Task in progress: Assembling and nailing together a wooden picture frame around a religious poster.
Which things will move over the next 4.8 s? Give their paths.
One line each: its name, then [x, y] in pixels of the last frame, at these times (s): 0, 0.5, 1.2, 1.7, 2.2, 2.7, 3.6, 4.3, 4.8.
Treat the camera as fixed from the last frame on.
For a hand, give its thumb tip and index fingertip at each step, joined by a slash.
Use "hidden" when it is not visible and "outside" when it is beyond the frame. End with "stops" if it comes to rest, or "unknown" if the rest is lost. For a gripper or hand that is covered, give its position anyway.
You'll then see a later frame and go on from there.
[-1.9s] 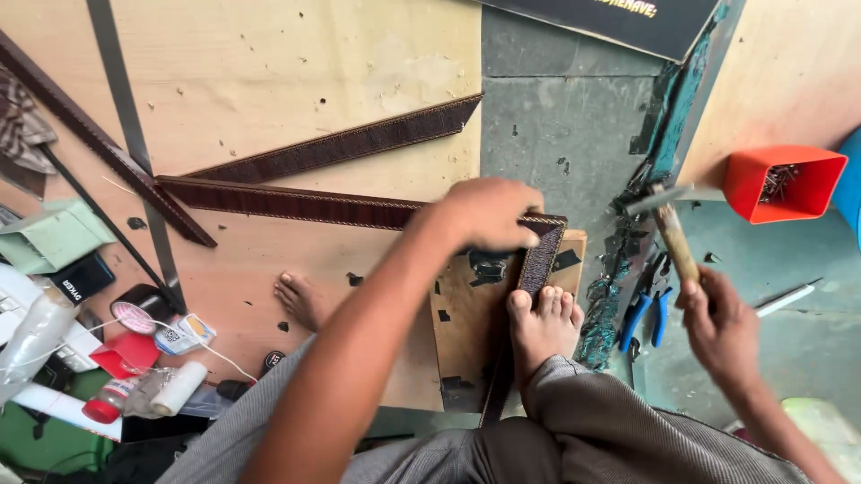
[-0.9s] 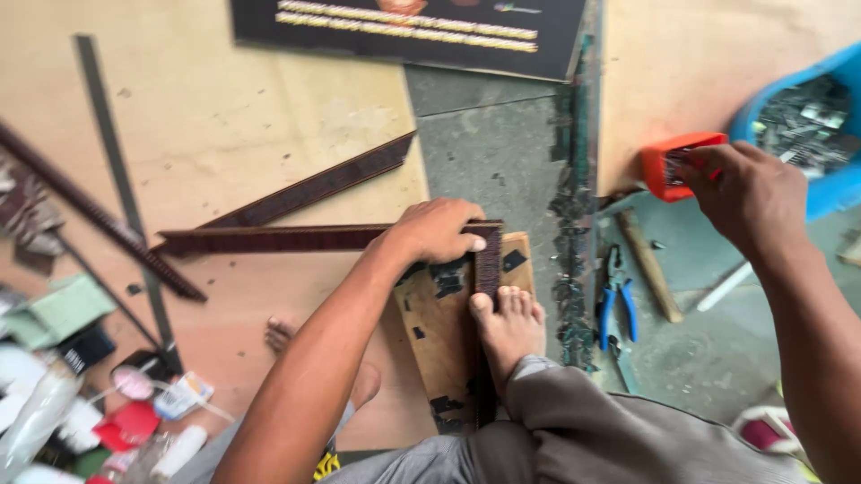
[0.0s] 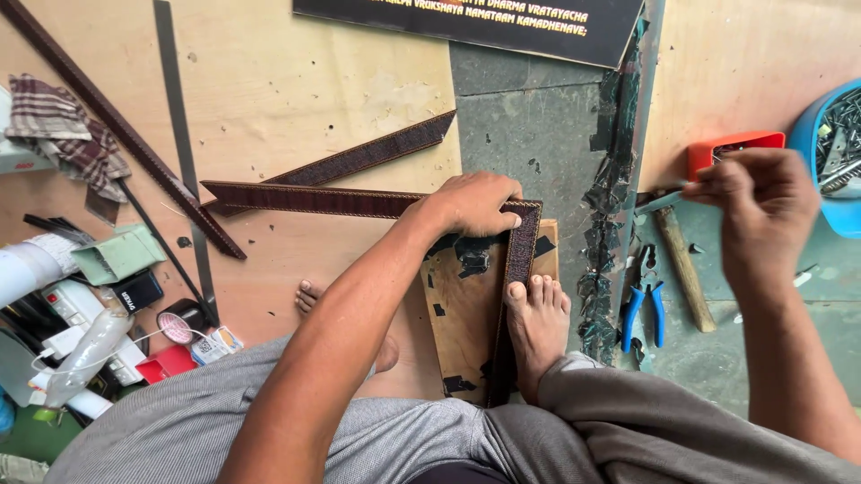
wooden-handled hammer: [681, 258] [681, 258] [681, 258] [681, 258] [681, 258] [681, 258] [695, 179] [588, 76] [644, 18]
L-shaped brown frame half: [401, 206] [409, 204] [417, 209] [415, 206] [409, 206] [410, 206] [413, 211] [418, 215] [420, 214]
small metal nail: [686, 184] [565, 173] [530, 190] [533, 192] [520, 185] [520, 185] [520, 185] hidden hidden
left hand: [514, 224]/[514, 205] [515, 225]/[518, 207] [517, 222]/[501, 215] [515, 227]/[499, 212] [512, 254]/[482, 218] [524, 250]/[481, 218] [542, 223]/[487, 222] [531, 220]/[493, 223] [535, 218]/[500, 220]
right hand: [729, 163]/[733, 169] [585, 154]/[576, 151] [529, 182]/[530, 182] [533, 186]/[533, 182] [522, 213]/[502, 155] [534, 210]/[531, 155] [693, 221]/[697, 198] [517, 306]/[531, 299] [657, 195]/[672, 183]

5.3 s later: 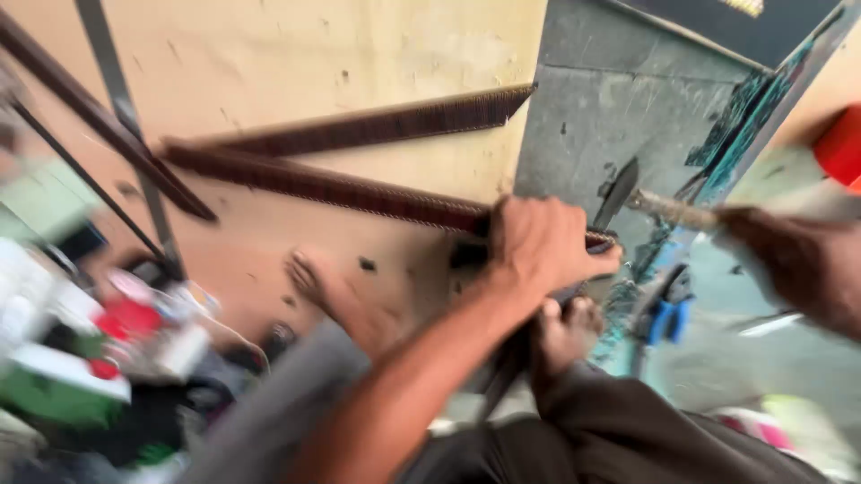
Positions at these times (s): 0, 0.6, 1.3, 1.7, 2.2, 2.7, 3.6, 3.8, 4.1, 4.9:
wooden-handled hammer: [673, 211] [756, 178] [756, 227] [740, 289] [780, 309] [780, 309] [780, 309] [780, 309] [780, 309] hidden
L-shaped brown frame half: [464, 218] [459, 243] [464, 234] [420, 230] hidden hidden outside stops
short brown frame moulding strip: [357, 128] [357, 128] [357, 128] [357, 128] [357, 128] [357, 128] [357, 128] [389, 138] [413, 125] [173, 156]
long brown frame moulding strip: [87, 108] [87, 108] [87, 108] [87, 108] [87, 108] [87, 108] [87, 108] [87, 108] [87, 108] outside
left hand: [614, 283]/[560, 267] [615, 273]/[562, 258] [614, 281]/[552, 251] [536, 267]/[538, 217] unknown
right hand: [780, 252]/[782, 228] [721, 246]/[708, 234] [752, 275]/[747, 275] [735, 322]/[755, 300] [647, 348]/[697, 307] [605, 337]/[638, 299] [578, 290]/[598, 254] [596, 296]/[621, 260] [612, 290]/[643, 252] [597, 242]/[617, 190]

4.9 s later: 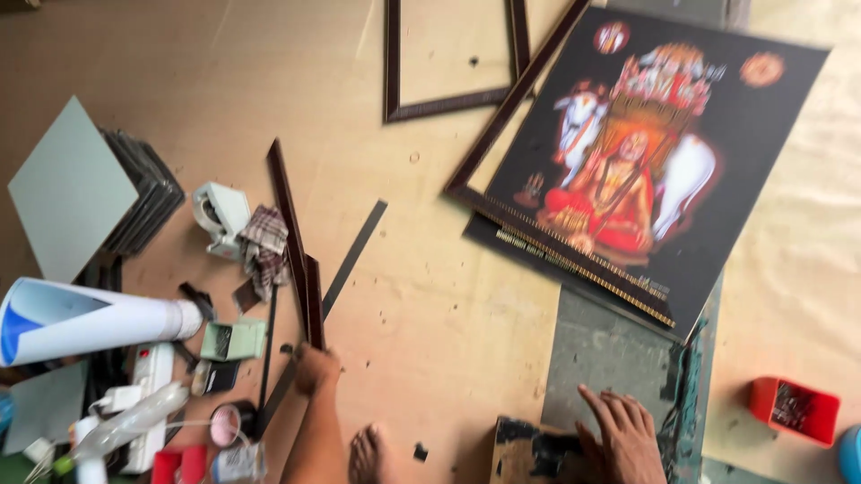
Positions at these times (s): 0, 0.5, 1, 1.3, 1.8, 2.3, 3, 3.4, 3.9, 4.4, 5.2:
short brown frame moulding strip: [315, 329] [454, 323] [491, 343] [494, 340] [423, 344] [423, 322] [423, 326] [424, 327] [425, 332] [426, 331] [416, 352]
long brown frame moulding strip: [292, 242] [453, 229] [522, 250] [536, 244] [457, 157] [370, 121] [383, 153] [408, 136] [450, 193] [404, 160] [504, 194]
assembled rectangular brown picture frame: [453, 47] [453, 47] [453, 47] [453, 47] [453, 47] [332, 72] [324, 55] [311, 58] [318, 66] [314, 75] [319, 78]
left hand: [333, 342]/[308, 345] [464, 342]/[456, 341] [516, 362]/[516, 356] [506, 365]/[504, 359] [437, 332]/[409, 334] [433, 319]/[418, 333] [434, 322]/[415, 333] [433, 323]/[415, 335] [434, 327]/[414, 337] [434, 325]/[418, 337] [425, 331]/[406, 342]
right hand: [582, 423]/[587, 381] [540, 389]/[544, 355] [541, 370]/[536, 344] [542, 328]/[560, 279] [491, 208]/[490, 167] [416, 182]/[410, 144] [427, 204]/[427, 169] [443, 160]/[440, 160] [510, 240]/[504, 202] [440, 202]/[443, 171] [542, 380]/[541, 336]

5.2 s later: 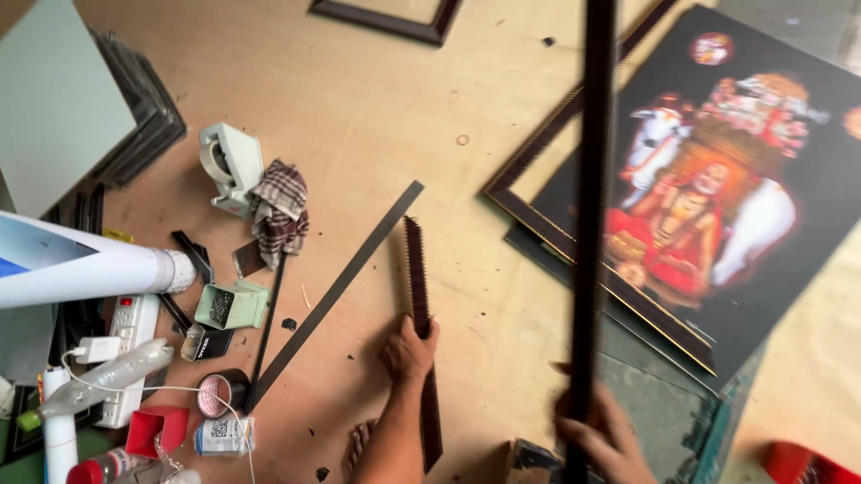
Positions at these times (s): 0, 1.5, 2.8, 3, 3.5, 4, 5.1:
short brown frame moulding strip: [422, 336] [445, 389] [448, 378] [455, 378] [462, 379] [459, 380] [457, 385]
long brown frame moulding strip: [592, 202] outside outside stops
left hand: [437, 318]/[413, 324] [589, 409]/[602, 387] [574, 466]/[571, 452] [565, 479]/[568, 454] outside/[549, 448] [601, 481]/[552, 448] [606, 478]/[553, 452]
right hand: [571, 405]/[576, 357] [587, 457]/[586, 458] [600, 457]/[592, 459] [600, 456]/[592, 460] [598, 453]/[590, 458] [600, 447]/[595, 463] outside

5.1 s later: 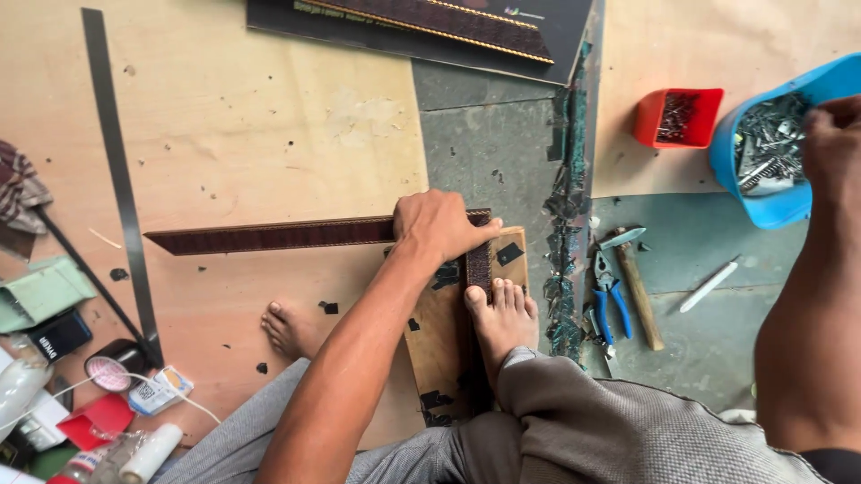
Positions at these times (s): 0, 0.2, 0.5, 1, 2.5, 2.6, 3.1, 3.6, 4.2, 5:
small metal nail: hidden hidden hidden [796, 137] [477, 206] stops
right hand: [812, 113]/[813, 111] [745, 146]/[758, 138] [795, 136]/[797, 134] [820, 130]/[813, 127] [472, 200]/[473, 201] [470, 201]/[471, 201] [469, 204]/[470, 200] [484, 213]/[479, 212] [481, 216]/[480, 219] [476, 227]/[476, 216]

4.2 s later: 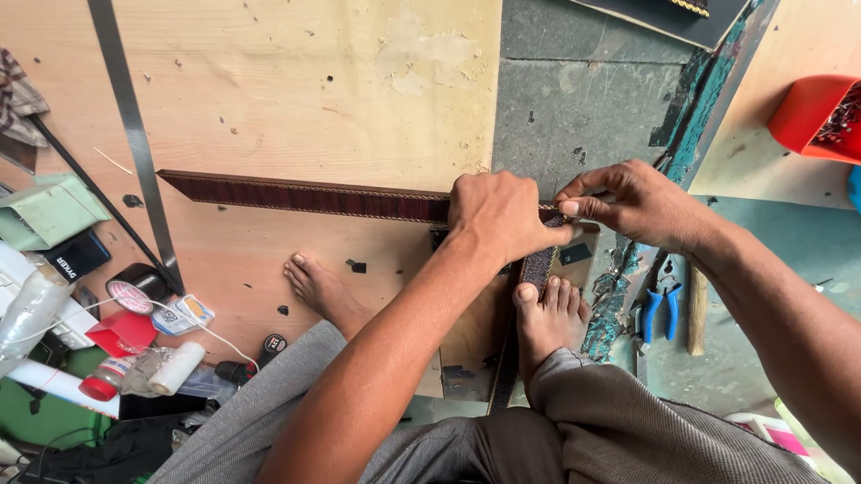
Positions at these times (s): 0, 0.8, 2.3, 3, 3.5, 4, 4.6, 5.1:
wooden-handled hammer: [697, 298] [697, 298] [727, 194] [673, 56] [642, 194] [632, 195] [629, 185] [711, 191]
left hand: [573, 239]/[517, 218] [566, 236]/[515, 217] [578, 228]/[519, 223] [571, 221]/[526, 222] [575, 225]/[525, 229] [573, 222]/[530, 216] [574, 217]/[522, 219] [556, 238]/[519, 190]
right hand: [566, 211]/[558, 208] [555, 221]/[554, 203] [743, 226]/[745, 202] [535, 303]/[557, 296] [678, 249]/[687, 228] [690, 227]/[672, 183] [686, 218]/[674, 188] [793, 196]/[793, 189]

